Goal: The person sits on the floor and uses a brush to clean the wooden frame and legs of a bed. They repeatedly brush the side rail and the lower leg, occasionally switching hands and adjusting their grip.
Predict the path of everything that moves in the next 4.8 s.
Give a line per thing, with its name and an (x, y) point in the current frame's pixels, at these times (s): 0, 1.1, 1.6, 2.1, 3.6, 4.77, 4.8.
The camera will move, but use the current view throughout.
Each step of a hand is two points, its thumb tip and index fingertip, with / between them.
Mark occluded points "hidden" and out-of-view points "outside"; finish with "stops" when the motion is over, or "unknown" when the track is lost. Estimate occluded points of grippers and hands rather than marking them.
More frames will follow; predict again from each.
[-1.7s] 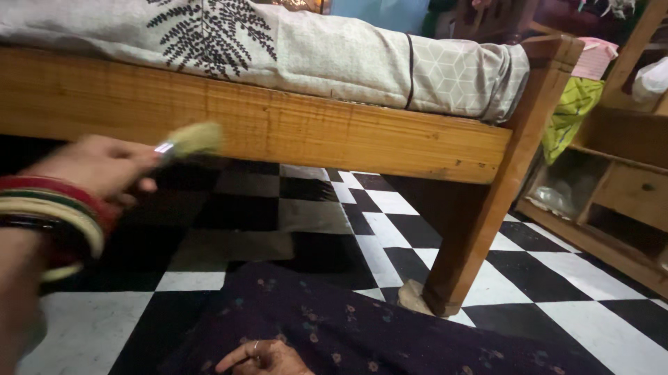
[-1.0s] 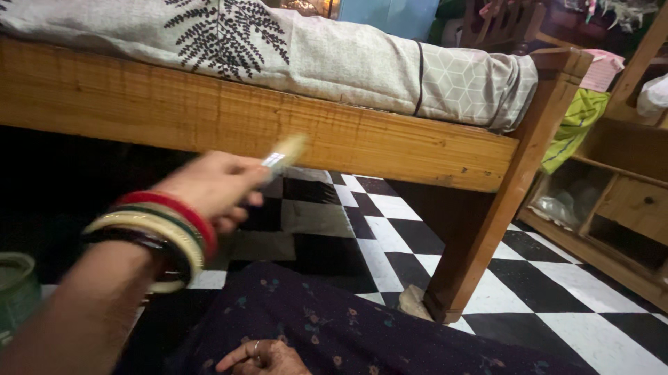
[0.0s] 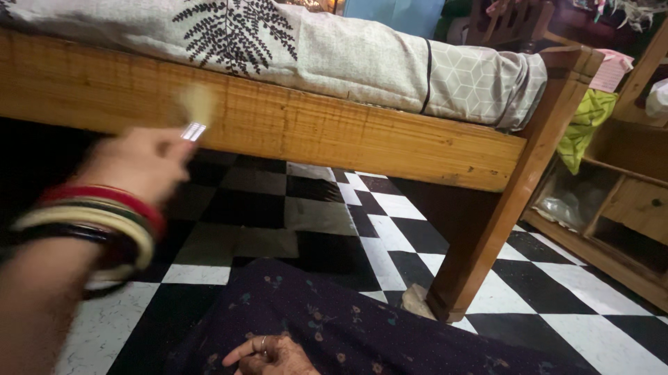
paintbrush with black handle and pale bristles: (189, 139) (129, 131) (156, 151) (44, 128) (256, 167) (587, 167) (581, 179)
left hand: (180, 153)/(179, 155) (121, 143)/(117, 141) (143, 156)/(142, 150) (72, 150)/(73, 152) (244, 163)/(268, 167) (299, 174)/(307, 174) (307, 174)/(316, 175)
right hand: (240, 357)/(234, 359) (251, 353)/(247, 359) (256, 353)/(247, 359) (255, 349)/(248, 358) (248, 196)/(242, 208) (607, 200)/(597, 168) (600, 210)/(588, 178)

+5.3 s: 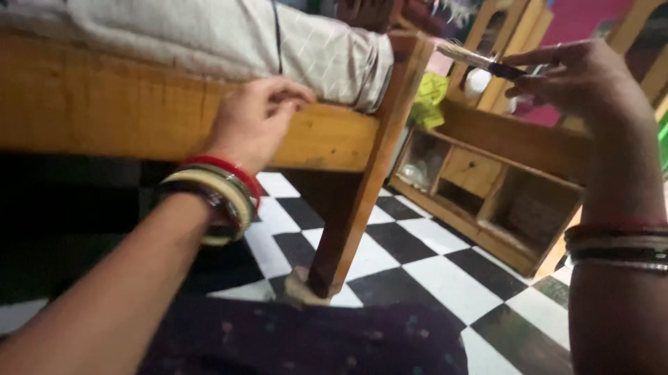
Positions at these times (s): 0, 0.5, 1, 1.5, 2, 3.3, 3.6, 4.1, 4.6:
paintbrush with black handle and pale bristles: (499, 69) (458, 71) (452, 78) (466, 54) (450, 105) (468, 65) (473, 79) (485, 57) (430, 65)
left hand: (290, 109)/(305, 104) (302, 89)/(289, 84) (301, 89)/(284, 97) (297, 87)/(286, 95) (298, 90)/(287, 98) (324, 87)/(321, 90) (386, 98)/(390, 77) (369, 108)/(375, 84) (360, 119)/(370, 91)
right hand: (518, 85)/(513, 61) (480, 90)/(472, 67) (460, 97)/(453, 78) (476, 73)/(467, 57) (467, 111)/(461, 97) (493, 58)/(502, 43) (488, 68)/(557, 24) (482, 42)/(473, 37) (420, 53)/(426, 47)

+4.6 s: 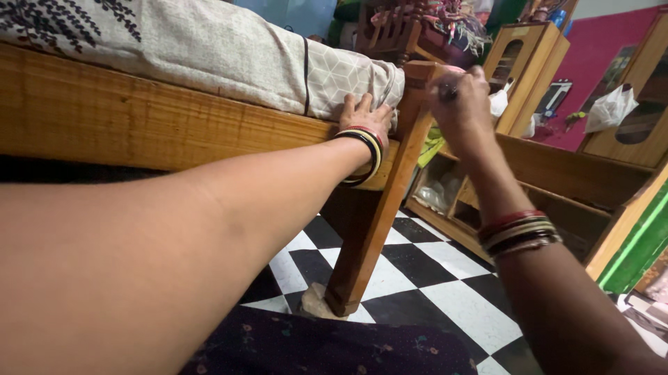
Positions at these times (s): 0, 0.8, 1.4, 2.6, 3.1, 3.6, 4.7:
paintbrush with black handle and pale bristles: (447, 90) (443, 77) (507, 86) (480, 143) (454, 191) (434, 232) (406, 295)
left hand: (377, 139)/(389, 113) (378, 133)/(386, 117) (375, 139)/(386, 111) (382, 150)/(374, 125) (382, 151)/(370, 129) unknown
right hand: (437, 78)/(443, 73) (442, 66)/(443, 63) (517, 72)/(513, 71) (492, 137)/(483, 133) (463, 194)/(454, 190) (448, 231)/(441, 223) (410, 285)/(409, 290)

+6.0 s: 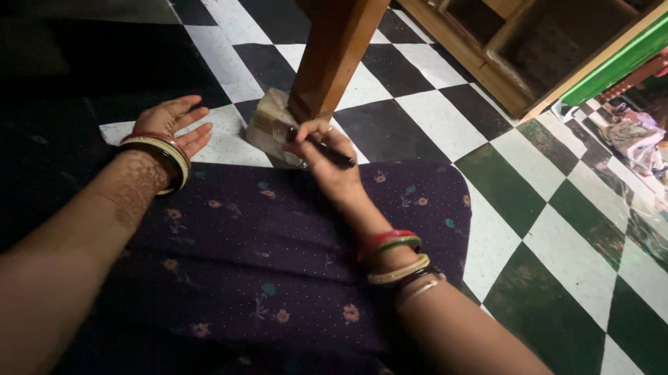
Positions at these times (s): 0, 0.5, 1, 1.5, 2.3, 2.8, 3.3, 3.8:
paintbrush with black handle and pale bristles: (305, 141) (335, 137) (320, 138) (326, 137) (321, 142) (298, 137) (345, 141) (328, 134)
right hand: (307, 142)/(308, 137) (336, 134)/(338, 131) (311, 136)/(313, 134) (323, 135)/(327, 133) (310, 142)/(313, 140) (296, 142)/(298, 138) (335, 139)/(337, 138) (321, 135)/(325, 134)

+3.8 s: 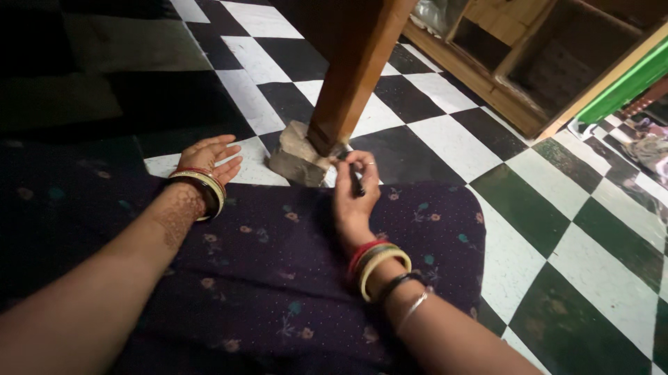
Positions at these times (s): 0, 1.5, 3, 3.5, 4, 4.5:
right hand: (342, 163)/(346, 162) (362, 158)/(364, 158) (342, 159)/(340, 154) (337, 159)/(333, 156) (339, 160)/(337, 157) (331, 162)/(329, 161)

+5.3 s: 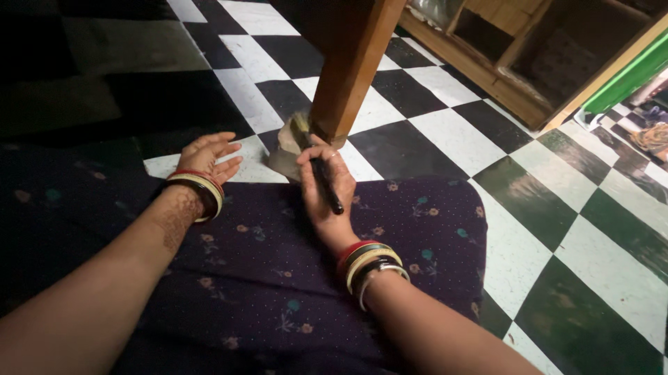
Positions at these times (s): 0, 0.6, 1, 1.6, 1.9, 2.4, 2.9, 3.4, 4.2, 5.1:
paintbrush with black handle and pale bristles: (315, 162) (330, 148) (326, 148) (280, 101) (304, 95) (287, 129) (297, 131) (309, 171) (288, 149) (251, 120)
left hand: (226, 142)/(230, 136) (324, 133)/(323, 138) (335, 176)/(318, 130) (291, 130)/(290, 119) (309, 104)/(303, 116) (284, 147)/(289, 152) (298, 145)/(297, 145) (304, 176)/(303, 166) (288, 162)/(287, 148) (256, 120)/(260, 126)
right hand: (309, 161)/(311, 159) (334, 143)/(330, 140) (343, 139)/(335, 135) (328, 157)/(333, 136) (326, 160)/(330, 143) (322, 165)/(324, 151) (318, 169)/(315, 156) (312, 175)/(306, 160) (310, 173)/(305, 163) (354, 168)/(360, 156)

